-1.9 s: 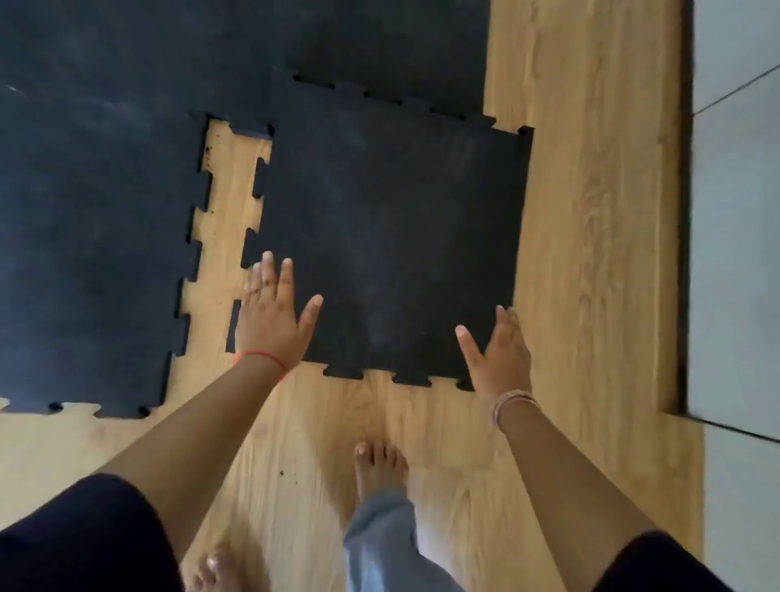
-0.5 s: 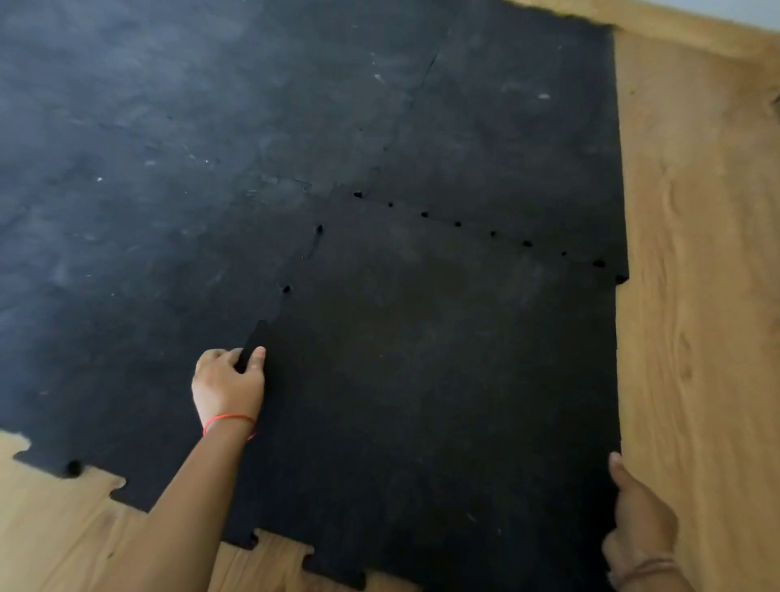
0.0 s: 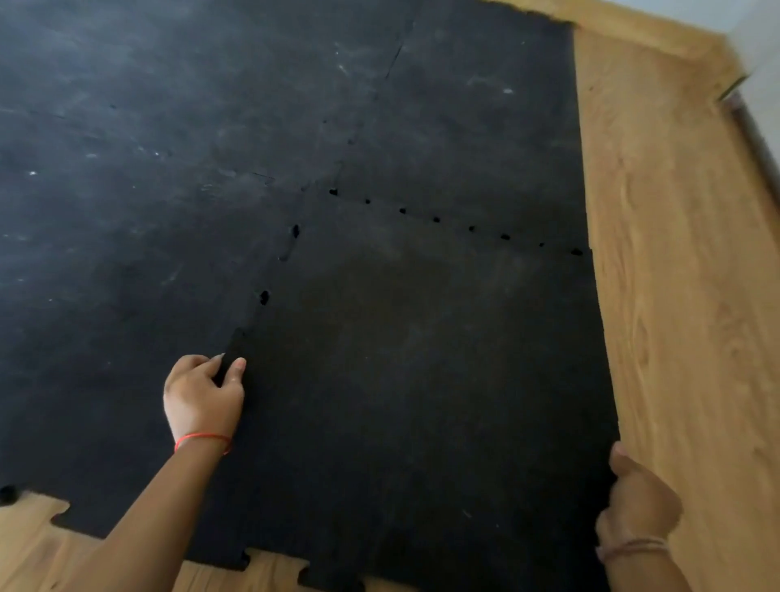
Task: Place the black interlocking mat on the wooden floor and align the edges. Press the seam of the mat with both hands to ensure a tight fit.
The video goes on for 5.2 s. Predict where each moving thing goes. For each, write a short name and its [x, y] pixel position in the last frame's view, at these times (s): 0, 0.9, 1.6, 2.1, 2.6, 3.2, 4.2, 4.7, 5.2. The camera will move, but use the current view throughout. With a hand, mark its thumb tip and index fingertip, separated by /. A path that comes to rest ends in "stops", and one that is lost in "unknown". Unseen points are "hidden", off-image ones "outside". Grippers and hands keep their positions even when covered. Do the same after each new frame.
black interlocking mat tile: [427, 372] [439, 384] [434, 398] [433, 399] [438, 397] [398, 386] [401, 383] [413, 383] [421, 383]
left hand: [236, 358]/[218, 360] [242, 370]/[221, 352] [250, 364]/[210, 356] [251, 362]/[214, 352] [254, 361]/[217, 349] [224, 504]/[160, 508] [210, 452]/[166, 443] [221, 453]/[169, 442] [233, 462]/[184, 451]
right hand: [616, 442]/[626, 466] [602, 452]/[591, 466] [593, 473]/[589, 481] [594, 477]/[593, 479] [589, 467]/[603, 480] [236, 438]/[218, 366] [219, 414]/[219, 345] [217, 418]/[215, 351] [226, 419]/[223, 354]

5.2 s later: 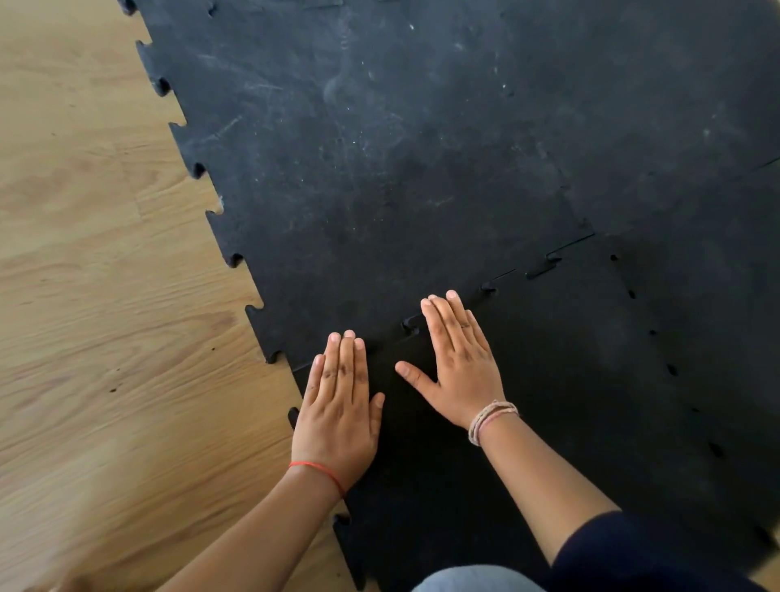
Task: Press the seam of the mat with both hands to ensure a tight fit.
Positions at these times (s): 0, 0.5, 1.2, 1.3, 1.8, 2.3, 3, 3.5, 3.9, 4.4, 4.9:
black interlocking mat tile: [526, 468] [524, 436] stops
left hand: [375, 392]/[348, 345] [363, 329]/[333, 281] [334, 310]/[298, 270] [330, 312]/[289, 273] [422, 345]/[418, 295] [447, 345]/[431, 309] [535, 336]/[542, 289] [545, 321]/[557, 275] [551, 319]/[555, 272] [540, 323]/[550, 277] [580, 319]/[596, 282]
right hand: [396, 356]/[426, 300] [410, 271]/[443, 235] [449, 283]/[495, 262] [448, 284]/[497, 263] [522, 277]/[561, 268] [506, 257]/[550, 244] [545, 291]/[581, 262] [553, 288]/[587, 262] [582, 285]/[630, 282] [563, 312]/[619, 307] [557, 330]/[634, 330]

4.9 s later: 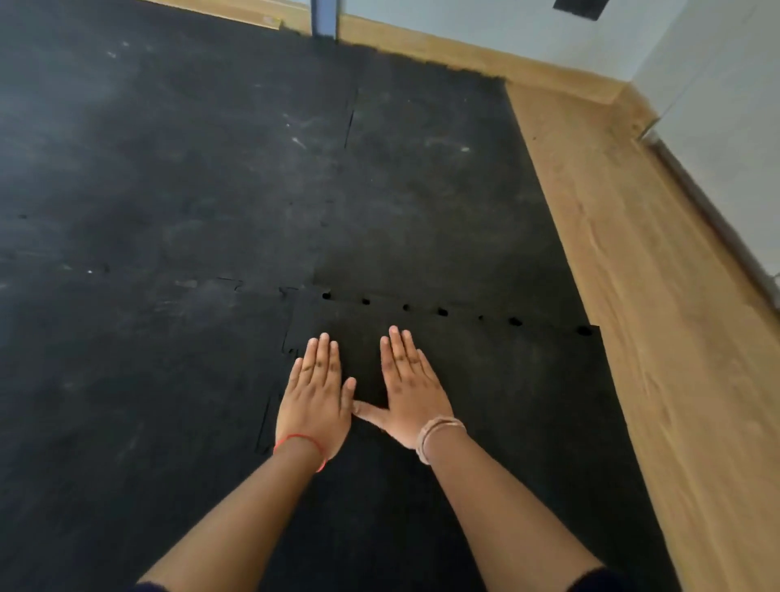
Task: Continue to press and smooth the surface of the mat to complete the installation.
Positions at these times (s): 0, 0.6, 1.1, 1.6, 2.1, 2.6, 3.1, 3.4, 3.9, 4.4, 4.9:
left hand: [352, 376]/[331, 337] [354, 372]/[323, 332] [349, 416]/[308, 376] [346, 421]/[304, 378] [348, 415]/[307, 376] [346, 413]/[300, 375] [340, 423]/[296, 378] [340, 424]/[302, 376] [333, 398]/[301, 354] [337, 341]/[317, 305] [391, 341]/[376, 302]
right hand: [350, 400]/[391, 332] [351, 377]/[370, 302] [310, 332]/[334, 291] [310, 325]/[339, 279] [319, 351]/[345, 307] [306, 351]/[338, 290] [323, 323]/[340, 286] [327, 344]/[334, 302] [321, 346]/[321, 308] [346, 330]/[376, 296] [413, 348]/[444, 306]

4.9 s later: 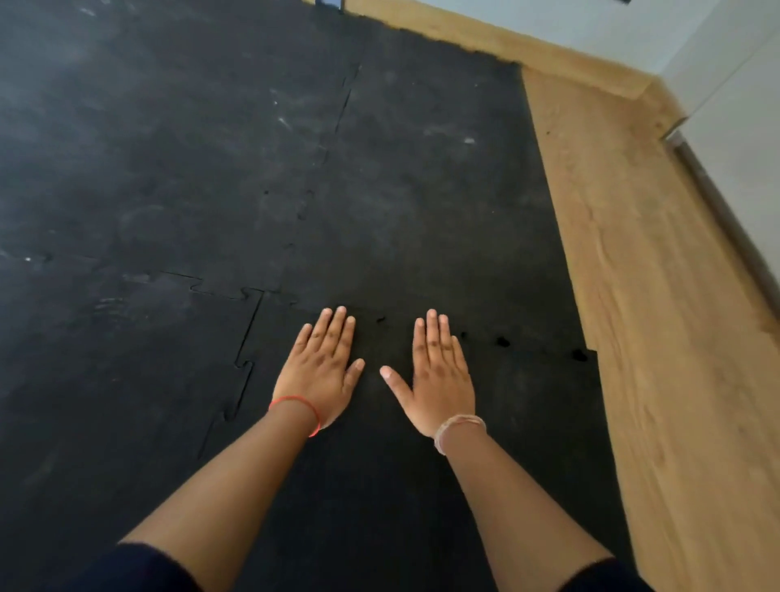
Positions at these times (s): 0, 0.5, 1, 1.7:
left hand: [363, 355]/[350, 309] [371, 353]/[355, 309] [472, 376]/[457, 332] [500, 373]/[482, 328]
right hand: [386, 365]/[427, 318] [391, 367]/[427, 315] [479, 386]/[512, 332] [543, 366]/[594, 353]

